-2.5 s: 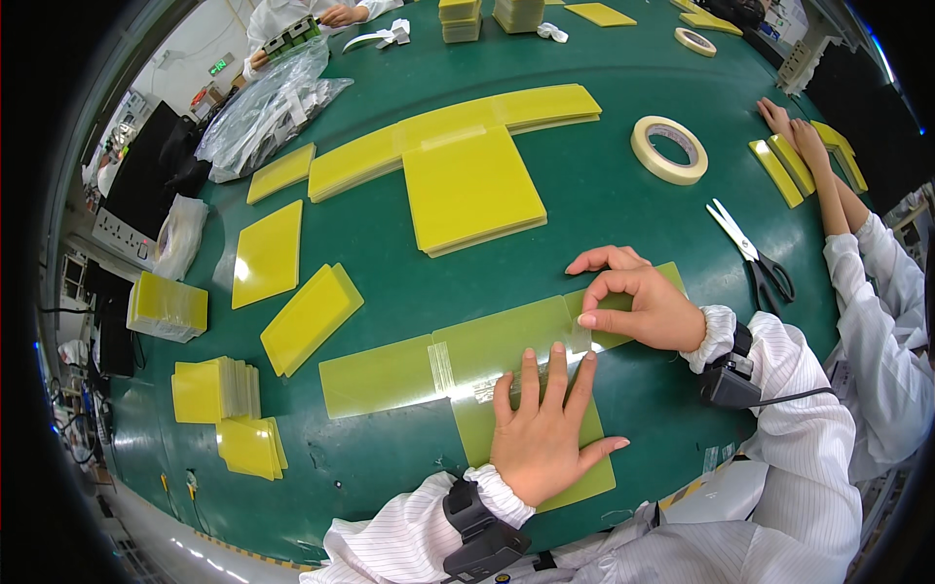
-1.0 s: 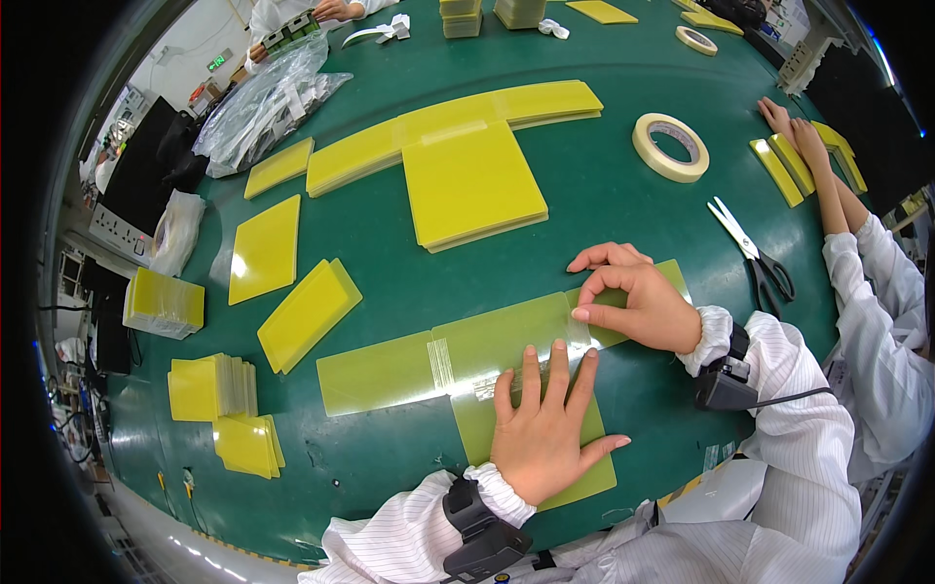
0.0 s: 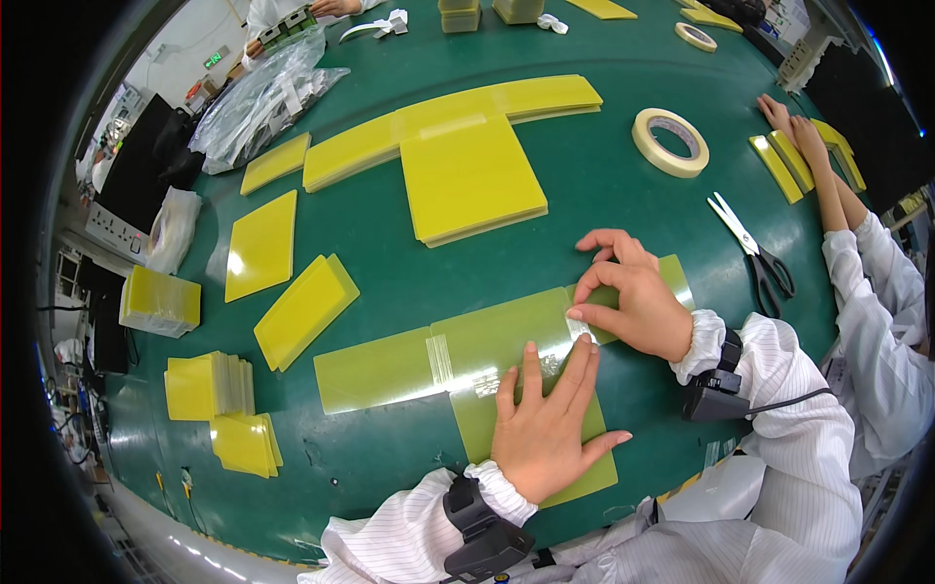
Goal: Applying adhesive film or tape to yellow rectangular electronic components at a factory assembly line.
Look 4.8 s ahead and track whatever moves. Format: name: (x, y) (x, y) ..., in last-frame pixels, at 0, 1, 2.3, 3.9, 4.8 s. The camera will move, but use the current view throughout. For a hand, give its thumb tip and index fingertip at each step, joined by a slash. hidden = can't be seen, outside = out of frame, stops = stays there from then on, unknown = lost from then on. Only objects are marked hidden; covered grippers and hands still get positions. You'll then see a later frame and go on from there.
T-shaped yellow sheet assembly: (522, 377) (522, 377) (542, 399) (467, 133) (477, 144)
left hand: (623, 433)/(588, 353) (605, 423)/(576, 357) (535, 448)/(518, 414) (535, 408)/(542, 376) (527, 412)/(536, 384)
right hand: (578, 317)/(588, 304) (564, 252)/(589, 192) (596, 426)/(585, 385) (520, 135)/(503, 125) (531, 152)/(525, 135)

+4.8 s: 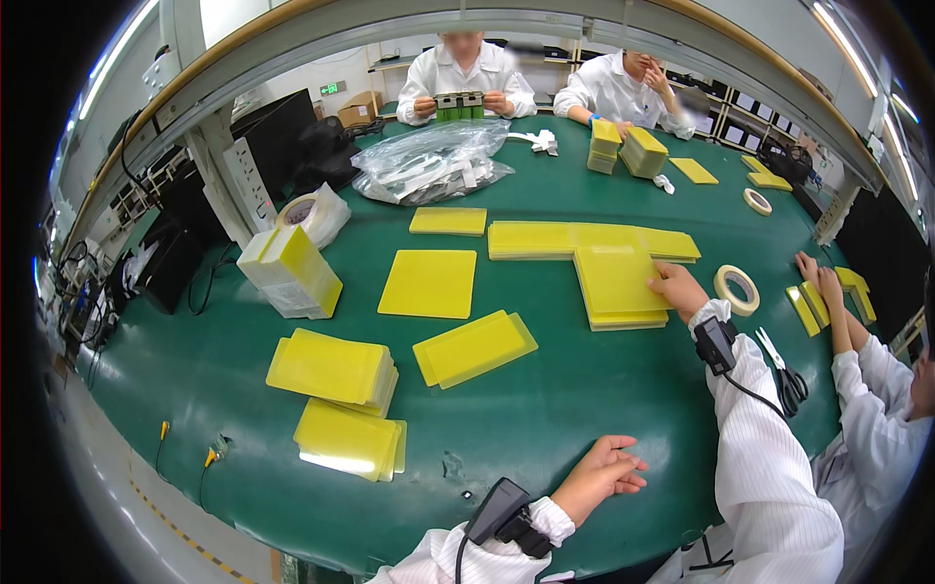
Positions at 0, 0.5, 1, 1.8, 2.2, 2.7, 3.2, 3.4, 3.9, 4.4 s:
left hand: (634, 456)/(632, 444) (627, 459)/(624, 445) (625, 462)/(623, 448) (622, 457)/(629, 442) (529, 386)/(562, 388) (515, 379)/(521, 379) (566, 366)/(568, 357) (579, 352)/(573, 310) (560, 345)/(549, 304) (574, 352)/(567, 341)
right hand: (647, 282)/(642, 269) (607, 280)/(643, 258) (573, 290)/(603, 253) (575, 279)/(603, 250) (552, 345)/(584, 302) (499, 355)/(503, 335) (533, 332)/(518, 322) (528, 335)/(511, 327) (535, 340)/(519, 334) (571, 340)/(555, 334)

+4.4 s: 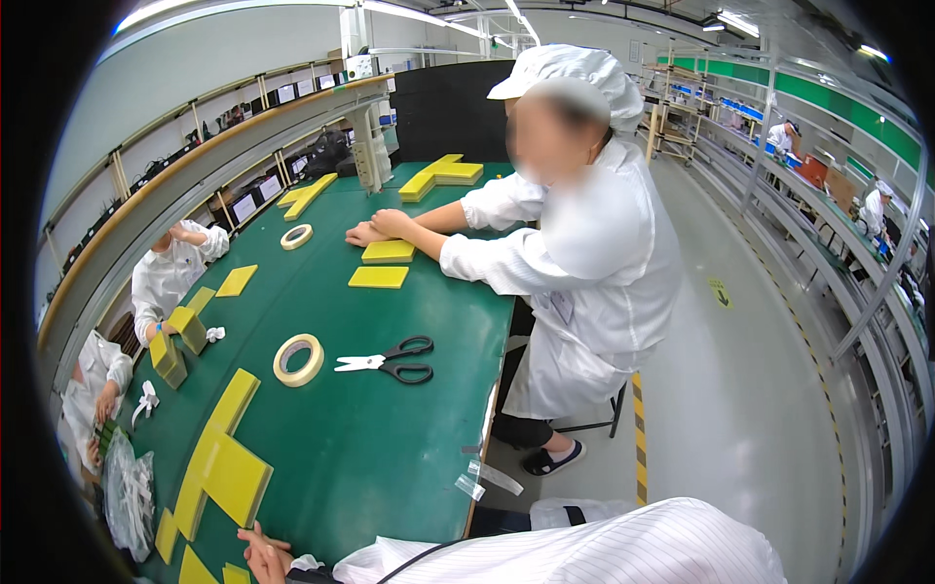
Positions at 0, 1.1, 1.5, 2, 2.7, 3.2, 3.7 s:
left hand: (267, 548)/(265, 539) (268, 541)/(271, 554) (280, 528)/(287, 547) (258, 529)/(255, 534) (224, 574)/outside (222, 581)/outside outside
right hand: (251, 550)/(245, 556) (248, 544)/(255, 566) (256, 525)/(249, 540) (253, 525)/(244, 537) (256, 570)/(256, 575) (255, 583)/outside outside

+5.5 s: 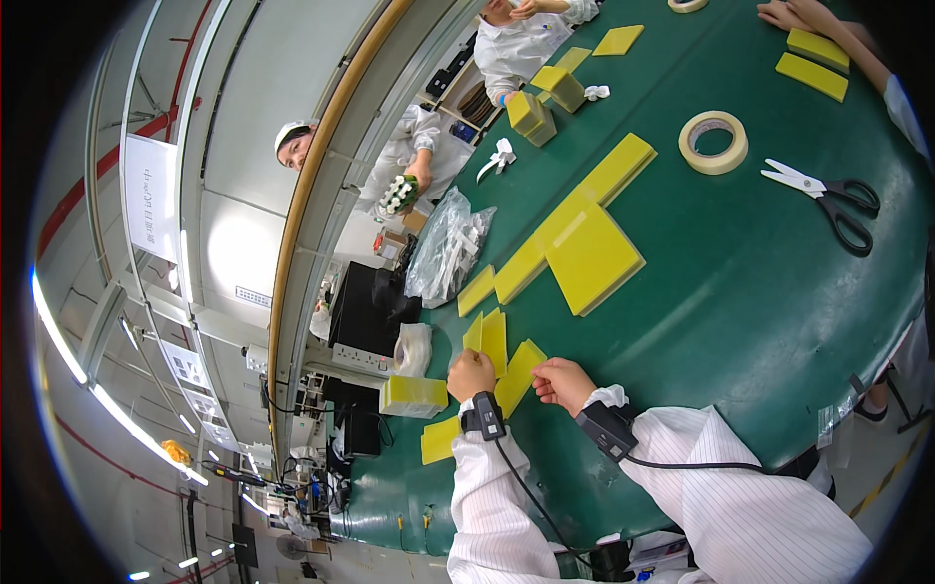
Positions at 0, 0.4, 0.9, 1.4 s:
left hand: (479, 353)/(475, 359) (476, 356)/(470, 360) (478, 348)/(459, 376) (478, 348)/(487, 365)

